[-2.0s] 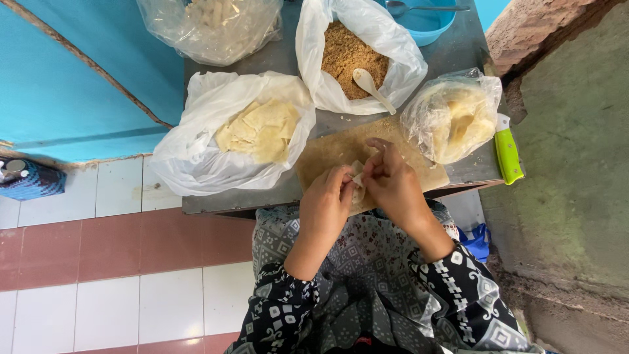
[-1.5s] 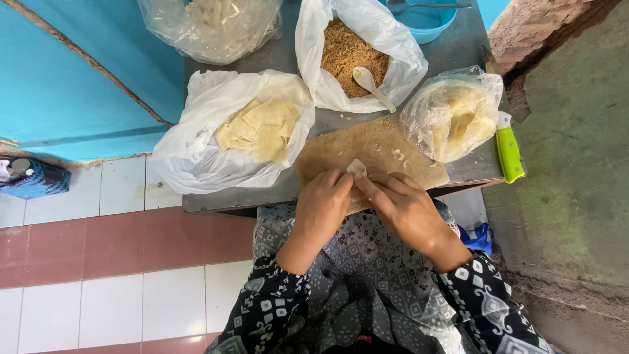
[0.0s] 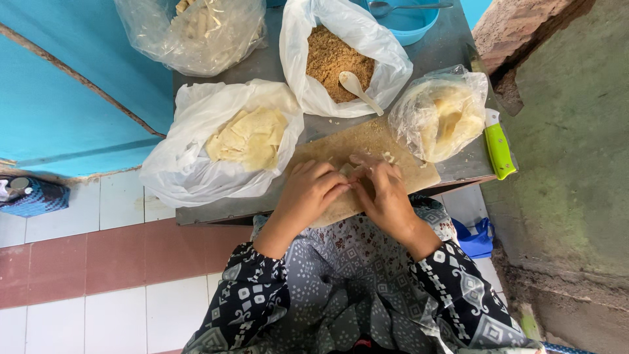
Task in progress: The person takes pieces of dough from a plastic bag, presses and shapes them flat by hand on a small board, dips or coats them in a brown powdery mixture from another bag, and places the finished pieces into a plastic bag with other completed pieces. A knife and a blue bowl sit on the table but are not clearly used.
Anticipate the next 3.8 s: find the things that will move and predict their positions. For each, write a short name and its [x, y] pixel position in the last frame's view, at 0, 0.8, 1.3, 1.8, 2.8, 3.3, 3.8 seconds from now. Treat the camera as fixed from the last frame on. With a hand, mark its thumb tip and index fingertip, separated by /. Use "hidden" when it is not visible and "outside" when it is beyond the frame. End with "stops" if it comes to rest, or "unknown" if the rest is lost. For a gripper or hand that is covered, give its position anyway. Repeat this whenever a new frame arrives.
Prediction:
left hand: [347, 189]/[342, 182] [341, 189]/[339, 181] [330, 179]/[328, 170] [338, 188]/[339, 181] [339, 176]/[340, 171] [341, 182]/[343, 161] [341, 172]/[341, 157]
right hand: [354, 184]/[358, 156] [349, 185]/[352, 155] [348, 187]/[347, 164] [347, 183]/[349, 158] [351, 176]/[357, 159] [350, 177]/[347, 147] [349, 176]/[351, 143]

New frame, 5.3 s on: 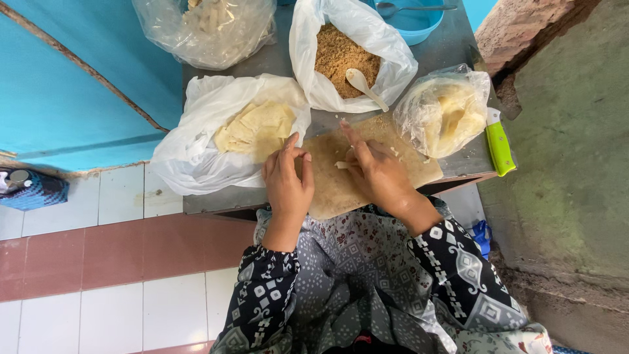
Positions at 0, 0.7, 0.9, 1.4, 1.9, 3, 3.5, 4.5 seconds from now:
small rolled dough wrapper: [345, 165] [362, 152] [345, 171] hidden hidden hidden hidden hidden
flat square dough wrapper: hidden hidden hidden hidden [264, 131] [354, 175] [352, 174] [357, 176]
left hand: [307, 157]/[296, 135] [295, 140]/[277, 119] [262, 125]/[249, 112] [211, 131]/[198, 110] [264, 140]/[250, 112] [336, 179]/[333, 175] [329, 174]/[324, 168] [336, 175]/[332, 167]
right hand: [346, 167]/[346, 122] [363, 158]/[373, 113] [346, 175]/[358, 122] outside [275, 132]/[255, 71] [446, 153]/[445, 114] [464, 145]/[450, 122] [394, 123]/[391, 90]

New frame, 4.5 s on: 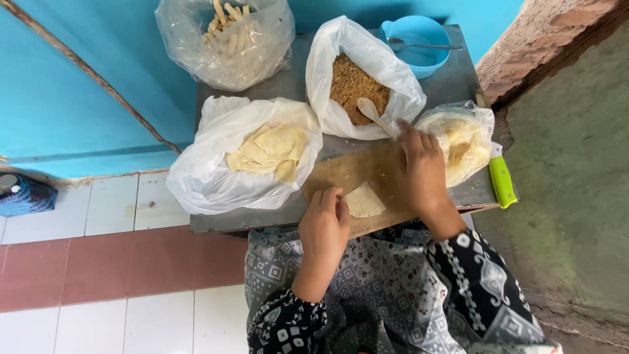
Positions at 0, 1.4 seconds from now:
right hand: [400, 152]/[398, 121] [413, 127]/[447, 99]

